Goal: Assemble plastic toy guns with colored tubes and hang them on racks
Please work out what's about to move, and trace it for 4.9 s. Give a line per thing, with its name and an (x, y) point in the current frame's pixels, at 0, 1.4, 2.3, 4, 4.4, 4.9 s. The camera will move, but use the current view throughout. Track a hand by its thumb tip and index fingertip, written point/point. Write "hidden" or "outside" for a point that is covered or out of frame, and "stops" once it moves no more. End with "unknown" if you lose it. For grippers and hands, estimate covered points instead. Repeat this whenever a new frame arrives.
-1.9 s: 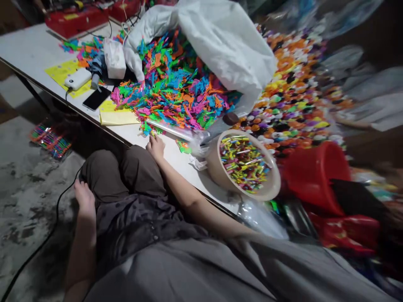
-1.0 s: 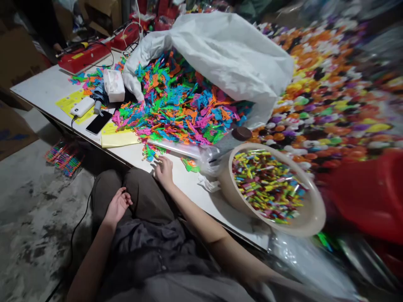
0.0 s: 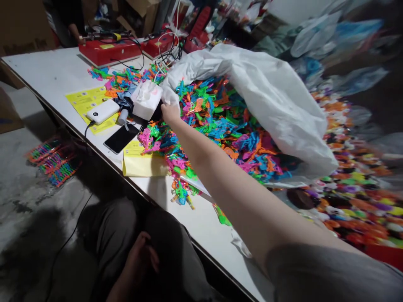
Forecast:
black plastic rack: (157, 112) (218, 227) (225, 226) stops
yellow label backing sheet: (145, 164) (145, 164) (176, 192) outside outside (224, 223)
yellow sticker label: hidden hidden hidden outside outside (329, 243)
white tissue pack: (147, 99) (143, 90) stops
left hand: (145, 236)/(148, 240) (151, 247)/(150, 241) (174, 216)/(172, 207) outside outside (206, 258)/(206, 235)
right hand: (164, 109)/(162, 109) (221, 257)/(214, 262) (222, 284)/(203, 259) outside outside (345, 262)/(330, 257)

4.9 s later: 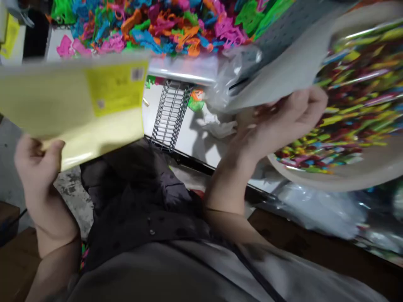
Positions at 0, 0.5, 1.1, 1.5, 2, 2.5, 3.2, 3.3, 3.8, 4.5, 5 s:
black plastic rack: (171, 116) (171, 116) (171, 116) (171, 116) (166, 109) (182, 126) (178, 124) (177, 126) (171, 123) (166, 122) (166, 122)
yellow label backing sheet: (79, 109) (86, 24) outside stops
yellow sticker label: (283, 71) (185, 109) (172, 109) (170, 109) (135, 93) (175, 110) (185, 116) (184, 113) (176, 116) stops
right hand: (294, 92)/(275, 95) (197, 121)/(192, 114) (181, 131)/(173, 127) (186, 138)/(183, 125) (164, 142)/(163, 127) (201, 104)/(207, 88) (201, 116)/(225, 91) (200, 112)/(223, 92) (185, 118)/(202, 104) (185, 117)/(199, 103) (182, 117)/(198, 101)

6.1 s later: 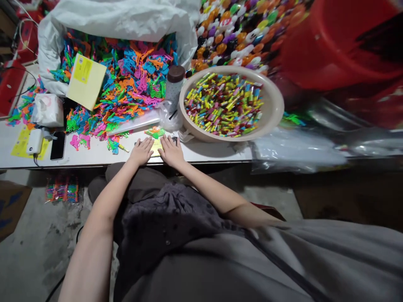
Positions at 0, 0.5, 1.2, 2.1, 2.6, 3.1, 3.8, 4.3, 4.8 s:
yellow sticker label: (156, 148) (155, 152) (147, 157) hidden hidden hidden hidden hidden hidden
orange and green toy gun: (155, 132) (155, 132) (155, 132) (155, 132) (155, 132) (155, 132) (127, 171) (125, 188) (129, 187)
left hand: (153, 152)/(153, 141) (152, 157)/(153, 147) (129, 153)/(127, 151) (100, 163)/(96, 158) (113, 153)/(114, 148) (103, 164)/(100, 158) (125, 174)/(127, 170) (115, 190)/(121, 185) (125, 195)/(121, 192)
right hand: (157, 149)/(159, 138) (157, 153)/(160, 142) (157, 165)/(152, 154) (201, 137)/(201, 133) (199, 142)/(198, 141) unknown

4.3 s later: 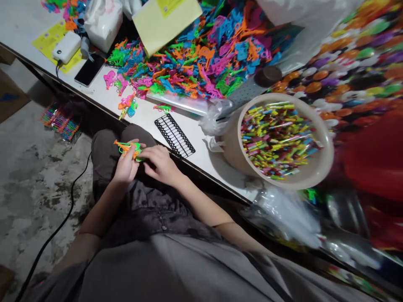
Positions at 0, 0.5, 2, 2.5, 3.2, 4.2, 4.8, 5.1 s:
orange and green toy gun: (129, 149) (134, 151) (123, 92) (125, 104) stops
green and pink toy gun: (162, 108) (162, 108) (162, 108) (168, 106) (155, 119) (139, 154) (134, 105) (136, 103)
left hand: (133, 141)/(139, 141) (139, 152)/(134, 148) (131, 93)/(125, 90) (160, 110)/(167, 105) (146, 106)/(143, 112) (140, 147)/(133, 138) (110, 136)/(108, 128) (96, 99)/(85, 89)
right hand: (146, 162)/(141, 156) (146, 158)/(148, 151) (236, 152)/(233, 152) unknown

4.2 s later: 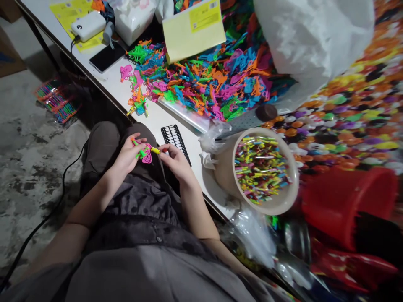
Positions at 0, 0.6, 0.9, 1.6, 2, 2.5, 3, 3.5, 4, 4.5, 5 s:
black smartphone: (107, 56) (107, 56) (107, 56) (98, 52) (145, 120) (150, 145) (131, 155) (126, 154) (130, 155) (138, 157) (143, 155)
green and pink toy gun: (143, 152) (145, 102) stops
left hand: (145, 145)/(140, 135) (117, 126)/(116, 117) (108, 84)/(99, 71) (97, 71)/(81, 63) (146, 149)/(126, 124) (129, 145)/(135, 144) (117, 158)/(122, 156) (118, 161)/(117, 155) (122, 161)/(121, 156) (132, 160)/(129, 156) (136, 158)/(133, 155)

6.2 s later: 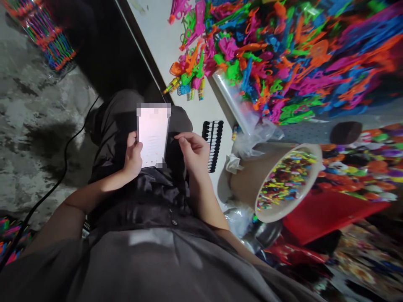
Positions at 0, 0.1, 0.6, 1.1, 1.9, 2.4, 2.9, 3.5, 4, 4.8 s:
black smartphone: (152, 137) (154, 137) (168, 152) (182, 166) (171, 162) (170, 164) (182, 170) (175, 166) (171, 163) (183, 168)
left hand: (141, 142)/(140, 136) (141, 142)/(141, 136) (161, 160)/(155, 149) (174, 173)/(167, 165) (159, 167)/(157, 158) (162, 170)/(156, 161) (174, 176)/(168, 168) (168, 169)/(162, 161) (163, 165)/(159, 159) (177, 172)/(170, 164)
right hand: (180, 137)/(174, 138) (180, 138)/(174, 139) (199, 158)/(187, 157) (218, 161)/(204, 153) (189, 177)/(179, 175) (183, 196)/(172, 194) (206, 177)/(190, 168) (205, 164)/(193, 160) (179, 191)/(169, 188) (216, 173)/(200, 161)

